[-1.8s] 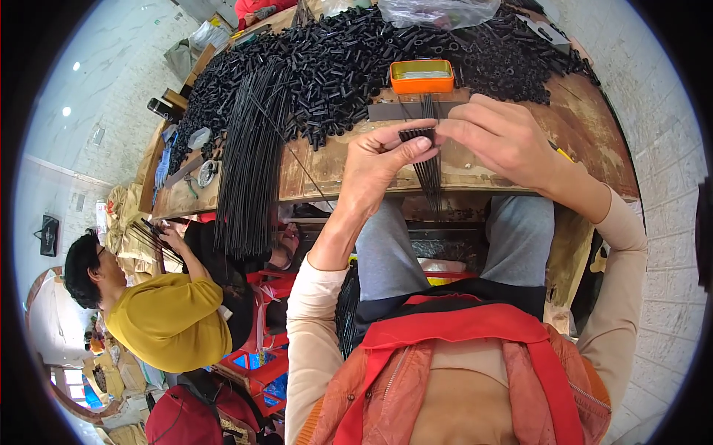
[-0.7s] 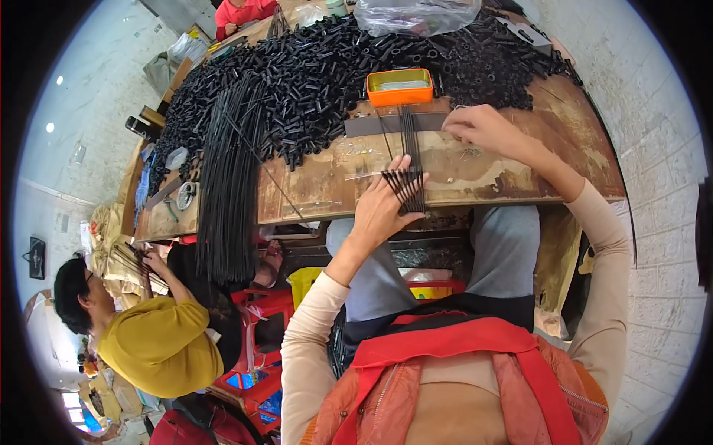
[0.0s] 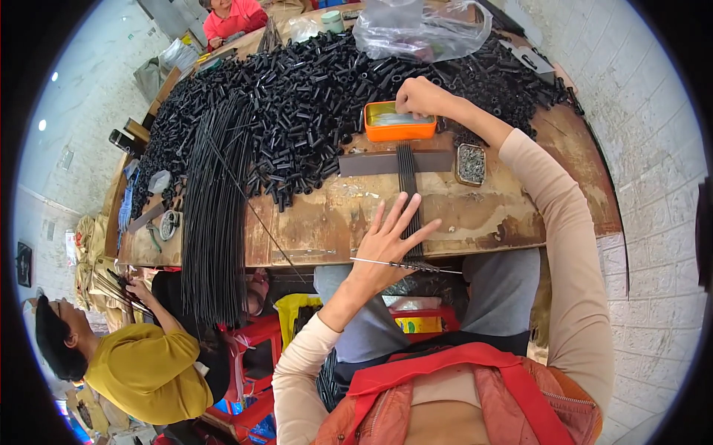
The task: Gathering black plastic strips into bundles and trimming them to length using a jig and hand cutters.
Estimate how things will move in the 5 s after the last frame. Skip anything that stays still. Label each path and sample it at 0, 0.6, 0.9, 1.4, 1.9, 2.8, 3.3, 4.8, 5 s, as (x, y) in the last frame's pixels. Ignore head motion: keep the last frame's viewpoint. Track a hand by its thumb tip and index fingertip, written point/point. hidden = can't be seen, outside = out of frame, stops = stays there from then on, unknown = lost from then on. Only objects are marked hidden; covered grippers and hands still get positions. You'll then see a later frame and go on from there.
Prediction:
bundle of thin black strips: (410, 206) (409, 210) (408, 209) (407, 208) (410, 209) (411, 207) (411, 263) (413, 259) (412, 253)
thin metal wire: (403, 265) (406, 259) (405, 251) (402, 237) (418, 231) (404, 332) (393, 384) (406, 370) (404, 347)
thin metal wire: hidden (410, 142) (407, 143) (399, 140) (410, 141) (405, 149) (402, 153) stops
right hand: (402, 108)/(402, 108) (430, 152)/(421, 145) (429, 152)/(417, 143) (413, 143)/(411, 139) (429, 141)/(425, 138) (404, 107)/(402, 105) (433, 152)/(421, 149) (422, 144)/(417, 137) (422, 142)/(418, 128)

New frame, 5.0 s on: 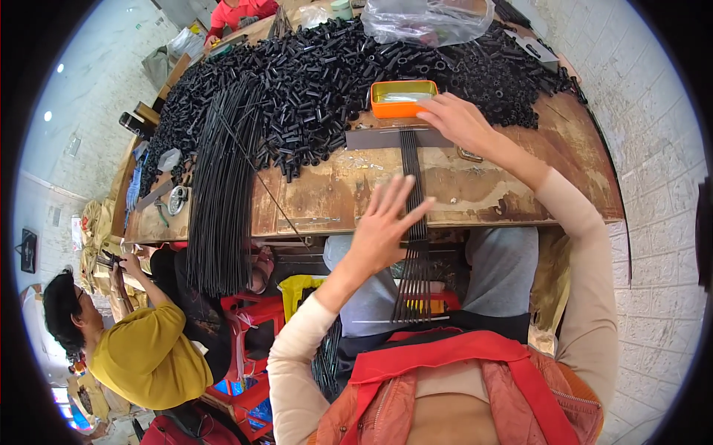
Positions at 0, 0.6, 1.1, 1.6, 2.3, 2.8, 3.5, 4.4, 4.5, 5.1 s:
bundle of thin black strips: (416, 225) (429, 162) (442, 168) (460, 229) (459, 235) (452, 245) (438, 245) (444, 234) stops
left hand: (394, 231)/(432, 201) (411, 150)/(425, 165) (432, 180)/(426, 193) (458, 229)/(456, 197) (412, 302)/(418, 291) (409, 298)/(412, 294) (406, 306)/(413, 296) (323, 96)/(318, 90) (311, 115)/(304, 107) (305, 134)/(307, 134)
right hand: (427, 119)/(423, 105) (422, 160)/(417, 177) (485, 158)/(476, 107) (484, 136)/(465, 176) (462, 214)/(449, 235) (461, 199)/(447, 227) (431, 270)/(425, 278) (433, 244)/(433, 241) (432, 241)/(433, 238) (431, 237)/(429, 235)

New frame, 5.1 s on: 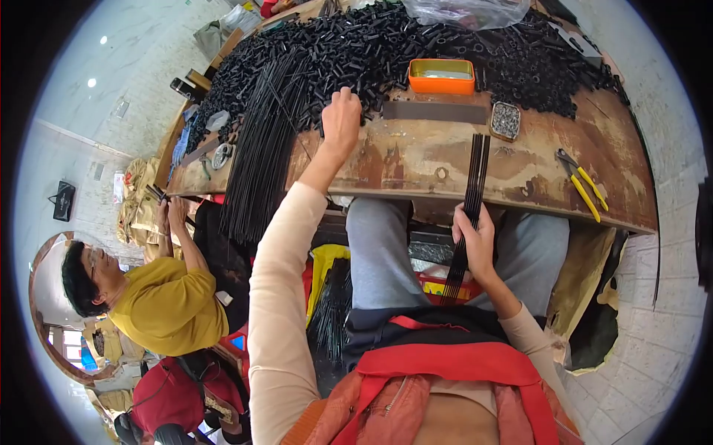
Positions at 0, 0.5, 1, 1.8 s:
bundle of thin black strips: (471, 214) (457, 242) (451, 351) (453, 351)
black plastic tube connector: hidden (469, 175) (370, 226) (382, 241)
left hand: (350, 106)/(351, 106) (501, 198)/(500, 189) (385, 208)/(399, 206) (399, 228)/(411, 224)
right hand: (458, 213)/(457, 212) (465, 216)/(439, 219) (427, 276)/(425, 270) (433, 275)/(431, 269)

